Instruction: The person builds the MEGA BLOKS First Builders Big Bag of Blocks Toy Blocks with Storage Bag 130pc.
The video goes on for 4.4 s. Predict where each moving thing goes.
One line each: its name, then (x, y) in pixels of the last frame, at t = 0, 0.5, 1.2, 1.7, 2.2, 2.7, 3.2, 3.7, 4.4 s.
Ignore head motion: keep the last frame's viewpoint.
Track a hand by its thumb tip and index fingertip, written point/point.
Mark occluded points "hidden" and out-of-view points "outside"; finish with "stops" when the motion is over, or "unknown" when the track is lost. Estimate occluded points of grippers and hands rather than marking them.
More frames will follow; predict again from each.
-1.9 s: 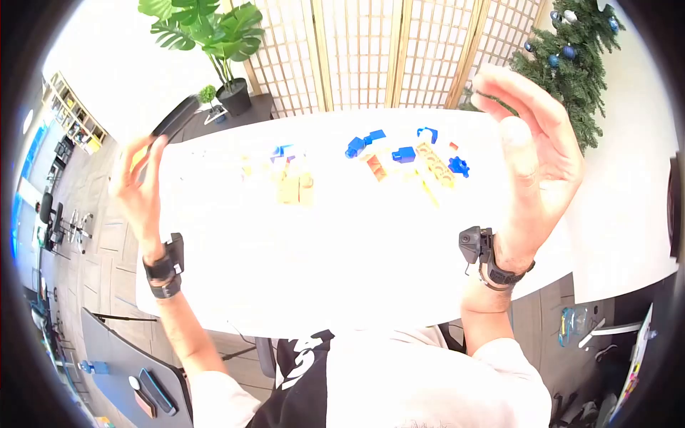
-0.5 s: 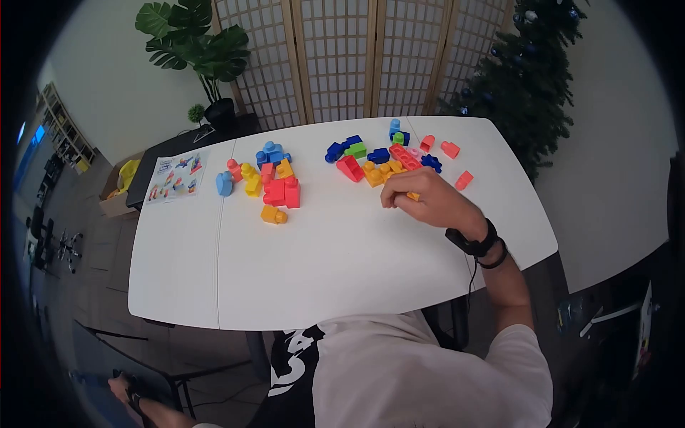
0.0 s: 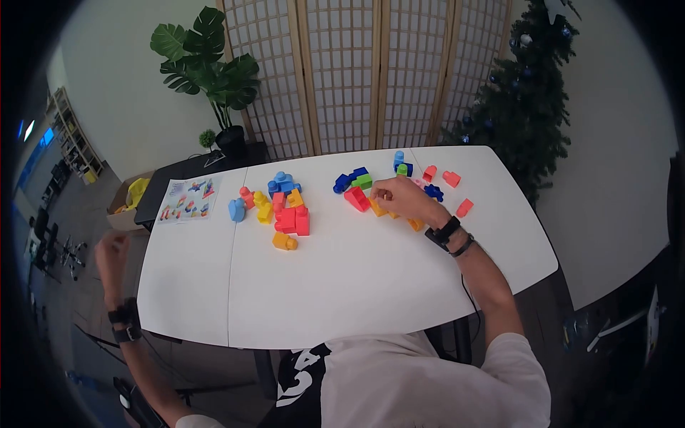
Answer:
red two-stud block: (286, 220) (286, 220) (295, 206) (336, 226) (343, 229) stops
red two-stud block: (302, 220) (302, 220) (302, 220) (302, 220) (302, 220) (303, 218) (311, 230) stops
red two-stud block: (356, 199) (356, 199) (356, 199) (356, 199) (356, 199) (356, 199) (355, 193) (400, 176) (374, 208)
left hand: (126, 237)/(123, 235) (283, 220)/(280, 209) (298, 224)/(298, 194) (330, 235)/(331, 208) (336, 242)/(336, 225) (307, 218)/(290, 215) (310, 237)/(307, 221) (313, 241)/(312, 224) (313, 242)/(311, 224)
right hand: (379, 198)/(376, 195) (328, 204)/(318, 197) (335, 193)/(335, 177) (348, 228)/(346, 216) (355, 238)/(350, 224) (369, 203)/(365, 190) (355, 199)/(356, 184) (398, 161)/(395, 162) (373, 212)/(373, 196)

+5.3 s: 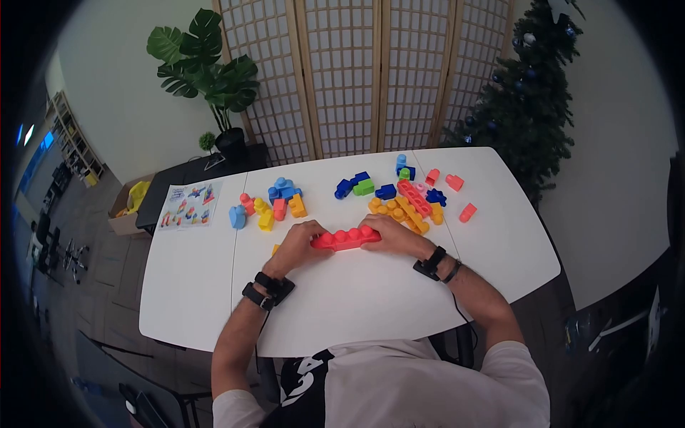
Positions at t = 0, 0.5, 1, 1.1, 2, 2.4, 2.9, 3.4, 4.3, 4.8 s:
long coral four-stud block: (414, 198) (414, 198) (413, 193) (414, 189) (346, 212) (348, 233) (349, 235) (348, 242) (349, 236) (349, 236)
long orange four-stud block: (412, 214) (412, 214) (412, 214) (412, 214) (412, 214) (412, 214) (412, 214) (412, 214) (410, 214) (422, 190)
left hand: (330, 250)/(326, 234) (335, 257)/(331, 233) (301, 237)/(292, 208) (299, 230)/(289, 206) (322, 216)/(321, 207) (327, 240)/(324, 228) (329, 242)/(326, 230) (328, 252)/(326, 238) (330, 257)/(321, 225) (268, 233)/(260, 215)
right hand: (362, 244)/(361, 229) (365, 243)/(363, 226) (416, 204)/(431, 198) (415, 197)/(428, 189) (369, 214)/(366, 193) (370, 232)/(368, 218) (370, 235)/(368, 221) (372, 242)/(368, 231) (403, 215)/(412, 202) (426, 203)/(437, 189)

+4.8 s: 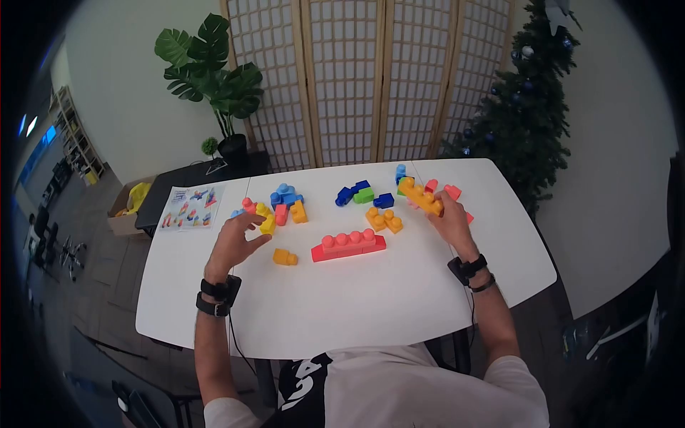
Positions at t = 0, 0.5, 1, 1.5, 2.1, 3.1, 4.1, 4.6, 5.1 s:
long orange four-stud block: (421, 197) (337, 213) (337, 216) stops
coral single-stud block: (281, 215) (281, 215) (281, 215) (281, 211) (315, 202) (320, 211) stops
coral single-stud block: (453, 192) (453, 192) (453, 192) (453, 192) (450, 184) (331, 211) stops
coral single-stud block: (431, 185) (431, 185) (431, 185) (431, 185) (431, 185) (431, 185) (419, 165) (401, 168) (344, 209)
left hand: (269, 236)/(262, 218) (267, 233)/(264, 223) (280, 225)/(283, 215) (277, 220)/(279, 203) (311, 201)/(315, 193) (322, 218)/(322, 205) stops
right hand: (425, 211)/(435, 197) (354, 217)/(349, 202) (355, 222)/(351, 205) (400, 180)/(402, 181) (449, 183)/(451, 176) (335, 216)/(331, 203) (414, 163)/(422, 161) (400, 162)/(399, 155) (346, 208)/(343, 201)

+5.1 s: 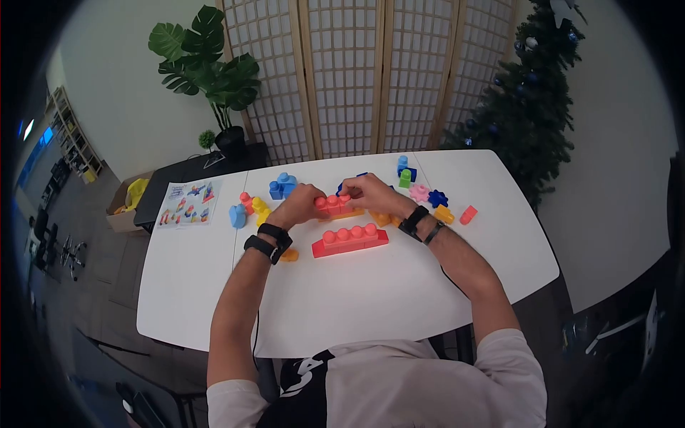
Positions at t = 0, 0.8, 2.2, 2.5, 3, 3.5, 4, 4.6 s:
long coral four-stud block: (350, 236) (350, 236) (350, 236) (350, 236) (349, 235) (346, 223) stops
coral single-stud block: (468, 215) (468, 206) (357, 200) (363, 208) stops
left hand: (325, 215)/(322, 204) (324, 216)/(323, 201) (327, 217)/(324, 203) (322, 231)/(330, 209) (329, 252)/(328, 206) (326, 239)/(325, 212) stops
right hand: (347, 201)/(344, 194) (470, 212)/(466, 202) (357, 213)/(356, 200) (364, 221)/(355, 205) (375, 244)/(352, 204) (367, 231)/(355, 207) (364, 232)/(353, 204) (373, 235)/(361, 201)

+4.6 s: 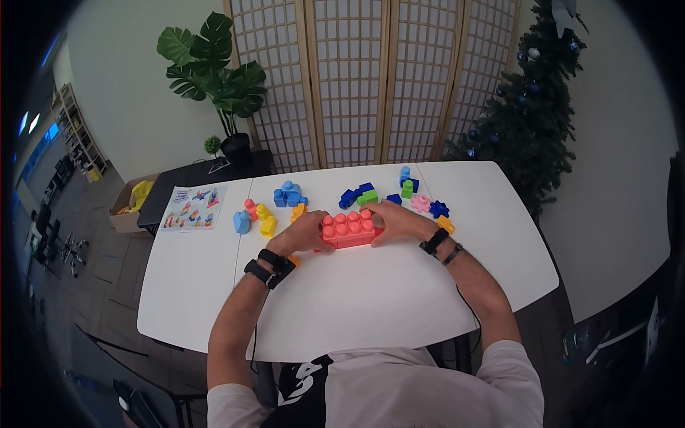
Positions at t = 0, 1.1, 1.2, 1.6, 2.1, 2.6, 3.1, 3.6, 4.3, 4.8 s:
orange two-stud block: (299, 212) (299, 212) (299, 212) (299, 212) (299, 212) (299, 212) (300, 213) (301, 213) (340, 211) (339, 203)
left hand: (331, 249)/(329, 223) (331, 251)/(326, 227) (332, 251)/(327, 226) (332, 252)/(326, 228) (336, 250)/(327, 224) (334, 251)/(325, 227) (332, 232)/(321, 199) (304, 221)/(288, 222) (329, 218)/(337, 199) (345, 217)/(344, 181)
right hand: (374, 244)/(363, 211) (366, 244)/(358, 217) (366, 244)/(358, 216) (367, 244)/(358, 218) (364, 243)/(358, 217) (364, 243)/(359, 217) (360, 244)/(356, 207) (371, 205)/(373, 194) (355, 216)/(342, 198) (356, 215)/(352, 200)

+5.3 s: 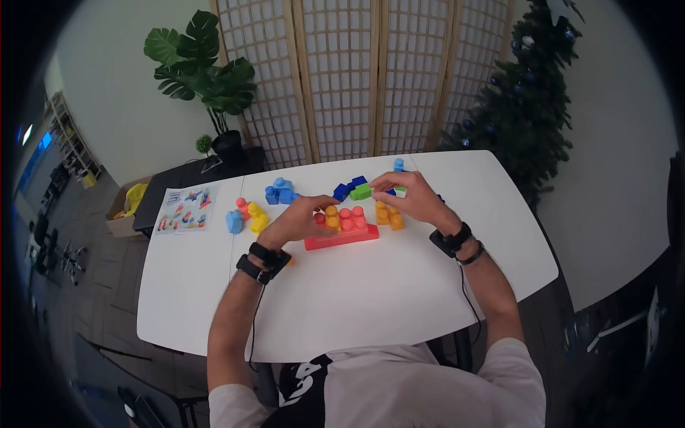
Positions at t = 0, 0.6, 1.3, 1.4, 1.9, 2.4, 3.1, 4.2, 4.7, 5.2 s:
orange two-stud block: (396, 218) (397, 216) (344, 216) stops
left hand: (334, 231)/(338, 201) (334, 232)/(336, 205) (336, 233)/(336, 203) (335, 234)/(335, 202) (336, 235)/(336, 202) (336, 236)/(336, 199) (334, 238)/(334, 201) (329, 238)/(322, 187) (246, 203)/(247, 193) (267, 240)/(264, 225)
right hand: (375, 195)/(371, 185) (399, 224)/(394, 203) (348, 229)/(341, 205) (347, 229)/(340, 203) (344, 233)/(337, 204) (343, 235)/(338, 205) (343, 237)/(339, 209) (346, 225)/(343, 195) (388, 201)/(382, 196) (389, 191)/(385, 187)

